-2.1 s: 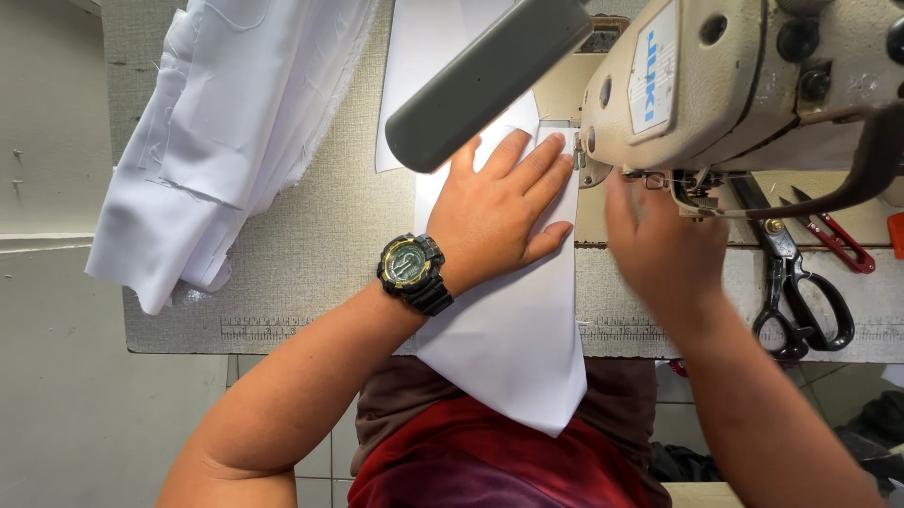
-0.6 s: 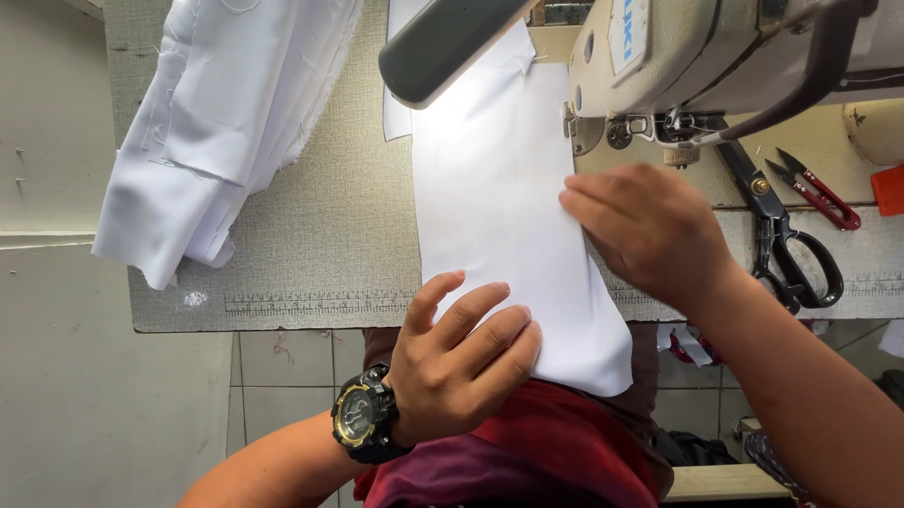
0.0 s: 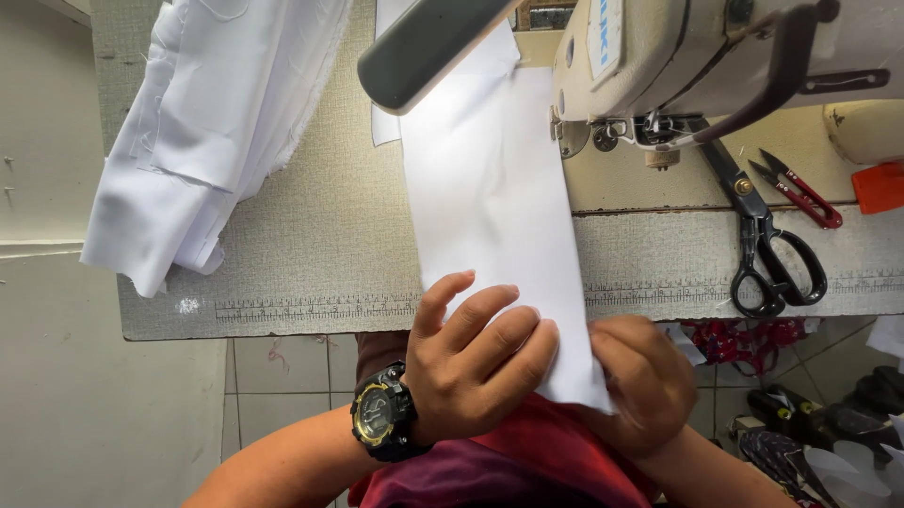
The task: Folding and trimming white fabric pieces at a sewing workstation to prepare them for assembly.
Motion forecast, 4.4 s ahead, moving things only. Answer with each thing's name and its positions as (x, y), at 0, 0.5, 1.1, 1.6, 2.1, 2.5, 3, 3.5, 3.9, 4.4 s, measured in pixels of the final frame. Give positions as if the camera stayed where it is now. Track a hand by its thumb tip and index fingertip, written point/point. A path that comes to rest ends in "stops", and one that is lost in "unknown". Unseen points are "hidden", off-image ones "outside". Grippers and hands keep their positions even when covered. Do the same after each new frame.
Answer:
white fabric strip with seam: (497, 233) (494, 235) (499, 235) (503, 232) (498, 231) (500, 196) (506, 178) (490, 148) (487, 146) (484, 143)
plain white fabric panel: (459, 73) (459, 73) (459, 73) (459, 73) (459, 73) (459, 73) (374, 57) (293, 42) (276, 45) (253, 162)
left hand: (528, 342)/(546, 336) (538, 334)/(543, 342) (562, 444)/(566, 438) (522, 169)/(577, 164) (386, 152)/(392, 130) (543, 254)/(546, 203) (538, 198)/(534, 144) (370, 26)/(363, 17) (163, 52)/(123, 26) (542, 265)/(550, 243)
right hand: (574, 358)/(584, 340) (574, 201)/(548, 185) (595, 309)/(582, 287) (588, 320)/(582, 302) (561, 319)/(557, 298) (562, 318)/(563, 304) (552, 273)/(556, 251) (559, 235)/(559, 220) stops

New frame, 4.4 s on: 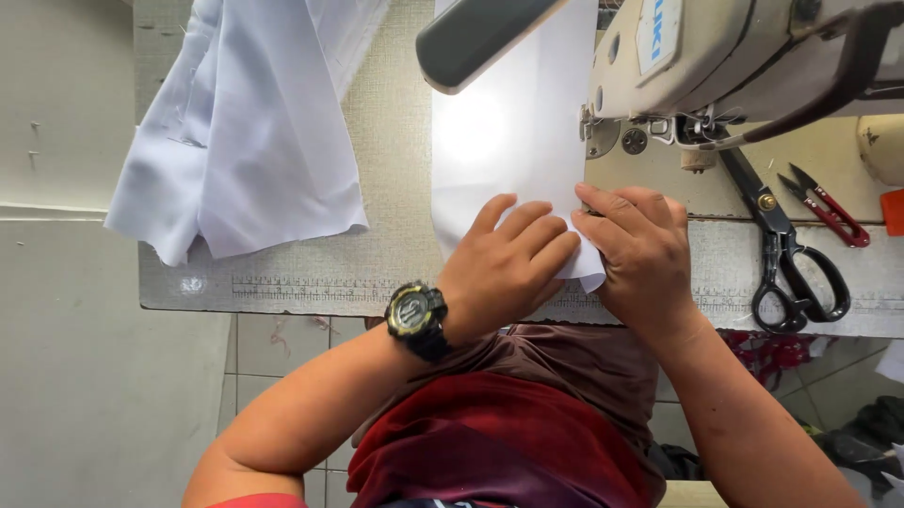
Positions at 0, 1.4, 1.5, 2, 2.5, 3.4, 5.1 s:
white fabric strip with seam: (511, 134) (513, 112) (513, 105) (515, 100) (511, 106) (528, 71) (393, 29)
left hand: (560, 261)/(571, 239) (570, 209)/(570, 199) (565, 208)/(570, 189) (563, 206)/(563, 189) (557, 224)/(563, 211) (558, 159)/(568, 134) (506, 80)/outside
right hand: (578, 229)/(577, 221) (576, 210)/(578, 211) (578, 199)/(579, 199) (588, 189)/(579, 195) (571, 230)/(572, 228) (580, 164)/(583, 149) outside

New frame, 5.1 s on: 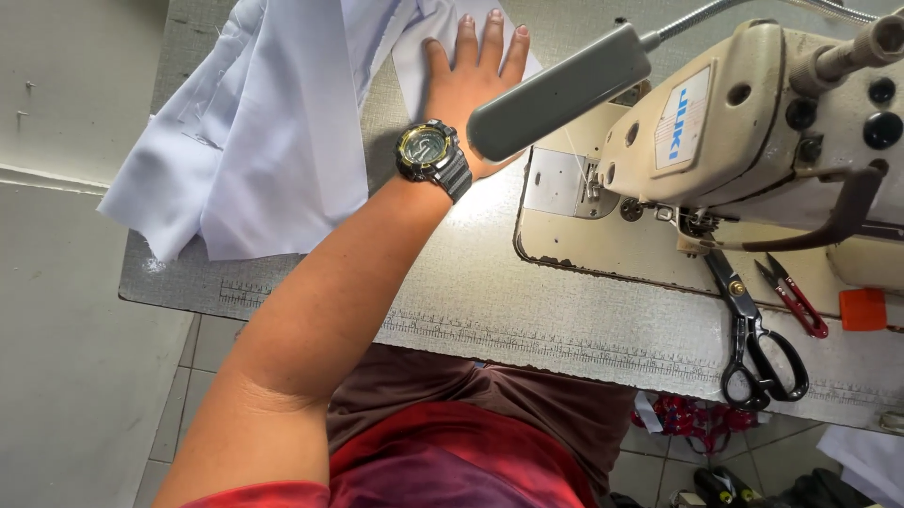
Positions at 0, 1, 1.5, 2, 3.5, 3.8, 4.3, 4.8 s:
white fabric strip with seam: (431, 63) (408, 284) (325, 327) (346, 315) (504, 291) (472, 303) (469, 292) (484, 316)
large black tailor scissors: (746, 325) (746, 325) (746, 325) (746, 325) (672, 393) (696, 398) (640, 399) (667, 401)
left hand: (529, 128)/(520, 32) (528, 361)/(499, 281) (479, 382)/(414, 293) (509, 380)/(454, 280) (424, 303)/(413, 269) (349, 351)/(261, 315) (530, 344)/(524, 348) (541, 327)/(534, 332)
right hand: outside/(897, 363) (857, 369)/(832, 357) unknown

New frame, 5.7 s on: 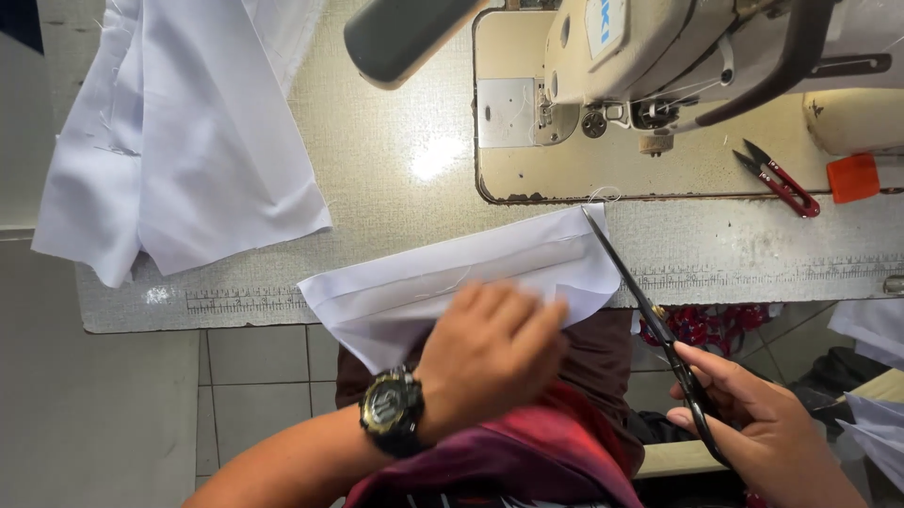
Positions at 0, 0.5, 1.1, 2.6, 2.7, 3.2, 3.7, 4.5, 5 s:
white fabric strip with seam: (452, 282) (439, 289) (473, 270) (490, 281) (460, 282) (473, 272) (469, 272) (461, 217) (464, 232)
large black tailor scissors: (664, 332) (667, 333) (730, 194) (739, 192) stops
left hand: (561, 328)/(563, 307) (505, 302)/(519, 277) (518, 287)/(537, 262) (352, 329)/(358, 339) (417, 341)/(417, 285) (523, 121)/(521, 132) (558, 172)/(536, 182) (410, 293)/(432, 259) (386, 285)/(378, 288)
right hand: (676, 417)/(676, 348) (704, 406)/(687, 340) (720, 257)/(731, 206) (586, 336)/(606, 343) (561, 334)/(577, 339) (557, 323)/(568, 335) (555, 320)/(570, 331) (575, 294)/(576, 295) (606, 305)/(613, 302)

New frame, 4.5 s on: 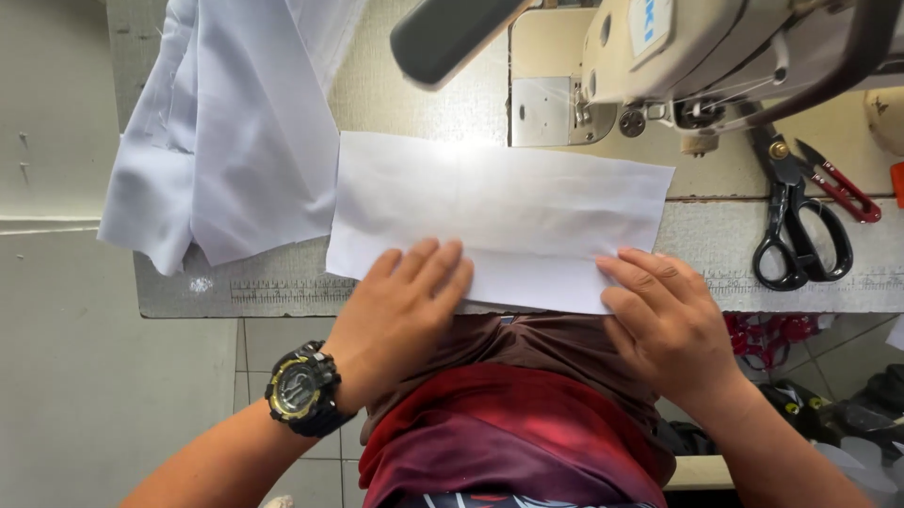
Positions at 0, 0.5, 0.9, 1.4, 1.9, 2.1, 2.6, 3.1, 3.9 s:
white fabric strip with seam: (494, 223) (496, 237) (490, 222) (491, 225) (493, 226) (495, 228) (500, 231) (495, 232) (466, 161)
left hand: (442, 295)/(465, 263) (419, 287)/(411, 290) (384, 255)/(361, 242) (391, 248)/(363, 229) (397, 250)/(367, 219) (377, 239)/(361, 214) (347, 227)/(348, 227) (460, 241)/(463, 203) (570, 286)/(580, 183)
right hand: (608, 303)/(609, 303) (640, 315)/(648, 312) (637, 271)/(643, 252) (636, 262)/(624, 254) (634, 262)/(625, 256) (635, 267)/(623, 251) (633, 263)/(621, 249) (630, 261)/(621, 247) (602, 182)/(594, 166)

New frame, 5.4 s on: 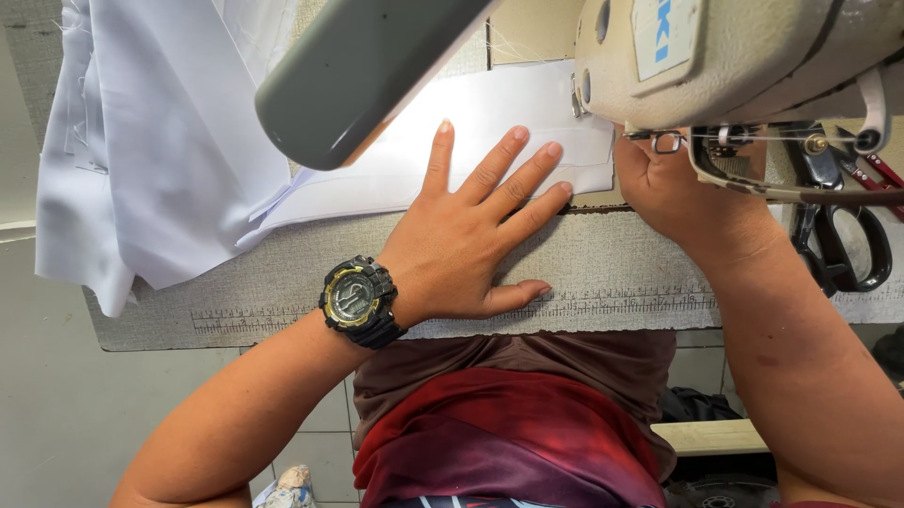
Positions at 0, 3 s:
white fabric strip with seam: (445, 148) (436, 122)
left hand: (549, 293)/(569, 188) (547, 273)/(568, 170)
right hand: (633, 109)/(633, 113) (727, 229)/(713, 201)

